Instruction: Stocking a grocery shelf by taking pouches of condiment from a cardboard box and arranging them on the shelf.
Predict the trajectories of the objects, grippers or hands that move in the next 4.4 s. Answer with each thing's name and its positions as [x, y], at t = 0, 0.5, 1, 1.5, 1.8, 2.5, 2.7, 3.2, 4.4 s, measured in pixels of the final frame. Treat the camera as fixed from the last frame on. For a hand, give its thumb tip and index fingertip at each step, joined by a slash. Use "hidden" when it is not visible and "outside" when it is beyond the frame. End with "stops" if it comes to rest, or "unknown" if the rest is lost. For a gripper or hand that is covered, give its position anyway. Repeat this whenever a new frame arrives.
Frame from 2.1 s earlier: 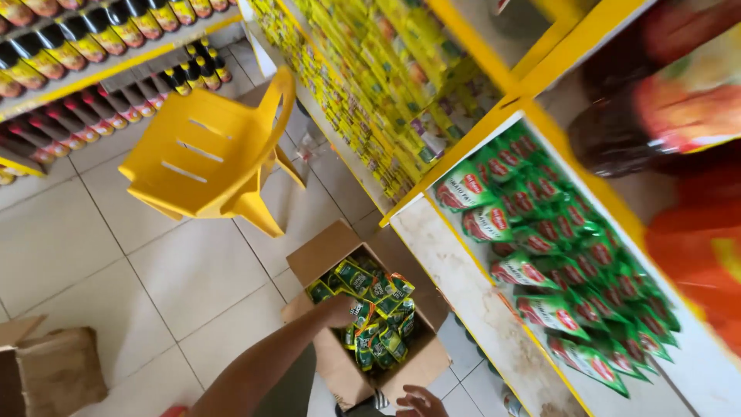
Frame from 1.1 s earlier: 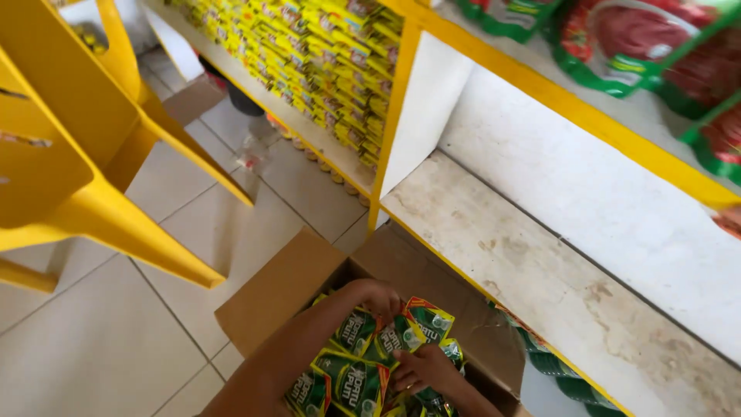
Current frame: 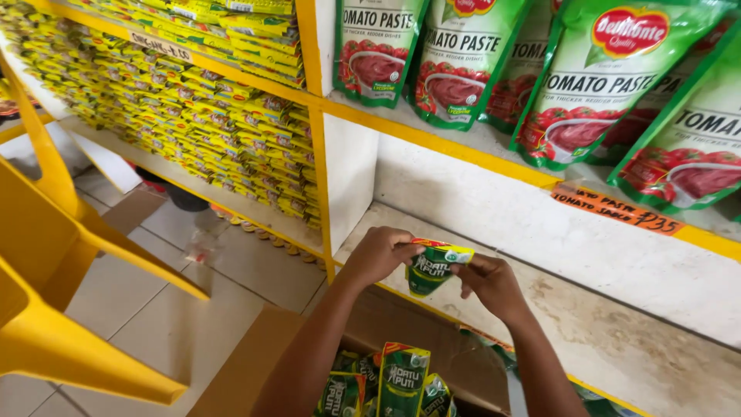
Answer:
green Datu Puti pouch: [433, 268] [429, 246] [423, 234] [401, 204] [398, 186] [399, 183] [400, 183] [407, 168] [407, 168]
green Datu Puti pouch: [403, 380] [403, 380] [403, 380] [403, 380] [403, 380] [403, 380] [403, 380] [403, 380] [393, 358]
left hand: [423, 251]/[412, 258] [419, 232]/[413, 235] [415, 259]/[407, 251] [408, 228]/[396, 214] [405, 219]/[389, 199] [396, 217]/[393, 193] [398, 219]/[393, 194] [403, 219]/[398, 202] [376, 364]/[368, 367]
right hand: [455, 269]/[451, 269] [455, 248]/[453, 240] [432, 260]/[437, 250] [415, 224]/[420, 219] [413, 214]/[418, 206] [412, 215]/[424, 207] [411, 216]/[424, 206] [422, 220]/[432, 208] [406, 384]/[412, 391]

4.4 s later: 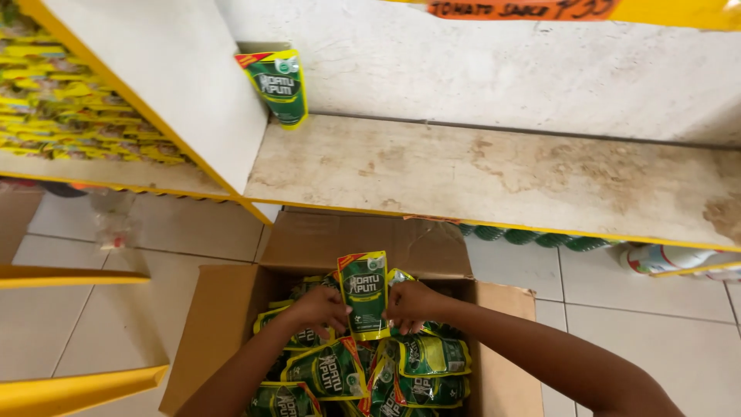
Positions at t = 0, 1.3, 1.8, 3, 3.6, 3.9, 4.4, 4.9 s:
green Datu Puti pouch: [365, 295] [368, 184] [366, 137] [349, 92] [349, 86] [350, 87] [333, 82] [333, 82]
left hand: [350, 309]/[344, 313] [338, 194]/[334, 193] [342, 151]/[342, 151] [334, 114]/[327, 103] [341, 121]/[332, 106] [345, 127]/[335, 107] [365, 198]/[355, 199] [424, 323]/[388, 326]
right hand: [384, 316]/[394, 318] [384, 203]/[385, 192] [381, 155]/[387, 147] [366, 112]/[372, 103] [366, 112]/[372, 102] [372, 118]/[379, 98] [390, 207]/[385, 190] [446, 317]/[439, 301]

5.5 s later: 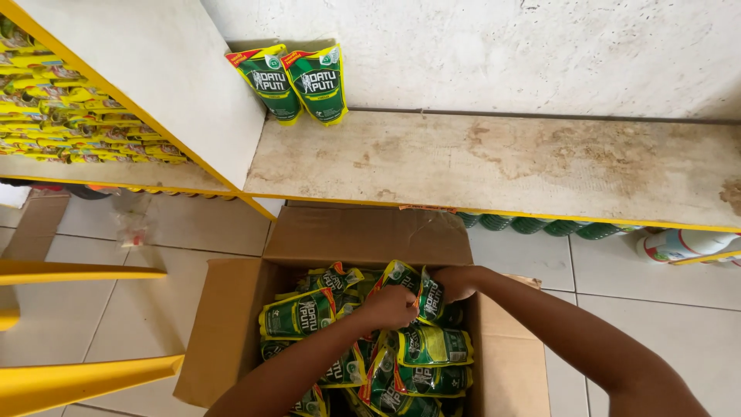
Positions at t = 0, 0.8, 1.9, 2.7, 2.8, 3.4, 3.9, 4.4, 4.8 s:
green Datu Puti pouch: [431, 298] [404, 262] [402, 147] [373, 87] [372, 82] [370, 77] [361, 84] stops
green Datu Puti pouch: [435, 345] [435, 345] [435, 345] [435, 345] [435, 345] [435, 345] [435, 345] [435, 345] [419, 349]
left hand: [414, 311]/[410, 317] [374, 246]/[366, 246] [385, 175]/[377, 163] [369, 120]/[357, 103] [369, 118]/[353, 93] [369, 124]/[349, 97] [363, 188]/[360, 193] [409, 334]/[375, 341] [380, 359]/[399, 334]
right hand: [446, 306]/[438, 297] [432, 260]/[437, 264] [417, 177]/[416, 158] [382, 117]/[387, 107] [380, 112]/[385, 99] [381, 109]/[387, 89] [397, 151]/[402, 127] [433, 325]/[421, 310] [453, 372]/[427, 339]

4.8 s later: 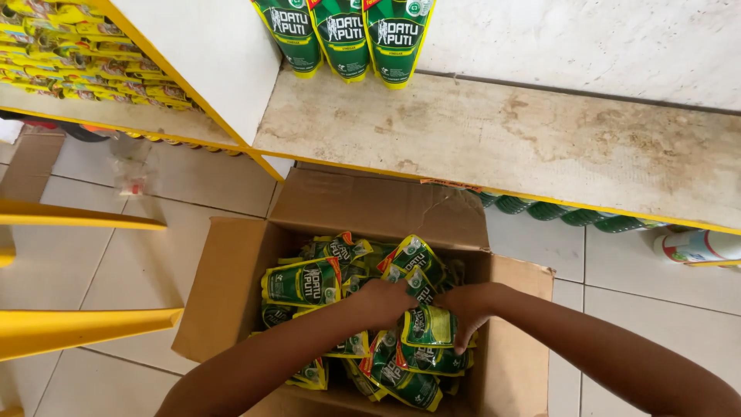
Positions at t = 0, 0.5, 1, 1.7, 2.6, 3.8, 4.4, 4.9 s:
green Datu Puti pouch: [431, 327] [433, 302] [453, 170] [455, 121] [464, 52] [451, 42] stops
green Datu Puti pouch: [434, 359] [434, 359] [434, 359] [434, 359] [434, 359] [434, 359] [434, 359] [436, 343]
left hand: [390, 333]/[411, 309] [429, 293]/[419, 288] [450, 154]/[435, 153] [441, 126]/[423, 101] [440, 85]/[423, 65] [434, 101]/[419, 71] [427, 299]/[396, 297] [406, 354]/[388, 352]
right hand: [464, 353]/[439, 317] [454, 342]/[427, 303] [447, 208]/[439, 185] [450, 166]/[449, 139] [454, 91]/[466, 70] [452, 93]/[469, 61] [440, 284]/[437, 274] [459, 345]/[452, 334]

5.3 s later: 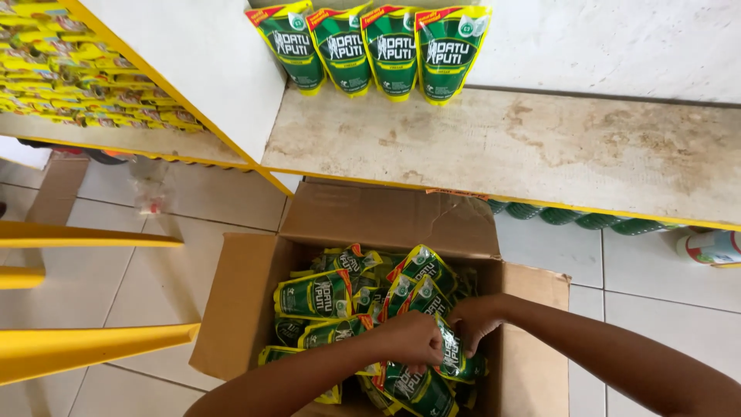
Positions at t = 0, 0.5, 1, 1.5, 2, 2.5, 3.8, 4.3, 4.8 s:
green Datu Puti pouch: [455, 354] [443, 249] [450, 146] [455, 129] [502, 81] [514, 60] [488, 73] [504, 52] [504, 52]
left hand: [437, 360]/[426, 365] [423, 244]/[415, 247] [432, 121]/[423, 126] [435, 159]/[418, 139] [472, 106]/[460, 94] [482, 88]/[467, 84] [459, 148]/[445, 130] [437, 260]/[416, 257] [401, 326]/[386, 314]
right hand: [473, 357]/[455, 341] [454, 267]/[453, 257] [461, 155]/[465, 145] [458, 162]/[467, 138] [489, 113]/[500, 90] [503, 92]/[519, 72] [484, 113]/[515, 78] [524, 149]/[545, 126] [460, 324]/[453, 297]

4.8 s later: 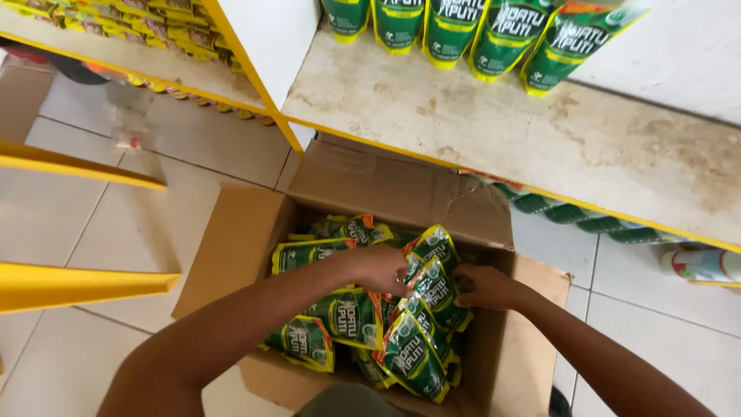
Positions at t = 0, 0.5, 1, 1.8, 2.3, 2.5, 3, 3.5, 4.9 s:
green Datu Puti pouch: [439, 293] [425, 286] [447, 284] [629, 141] [616, 122] [618, 107] [650, 28] [644, 15] [650, 45]
left hand: [404, 300]/[389, 286] [398, 280]/[387, 276] [424, 275]/[417, 276] [620, 114]/[611, 108] [585, 133]/[567, 115] [586, 126]/[571, 115] [611, 57]/[596, 35] [609, 53]/[588, 29] [470, 281]/[442, 282]
right hand: [458, 304]/[454, 276] [439, 304]/[433, 276] [448, 296]/[434, 264] [599, 148]/[608, 133] [597, 155]/[611, 133] [597, 140]/[612, 123] [628, 62]/[651, 39] [626, 53]/[653, 27] [494, 253]/[492, 236]

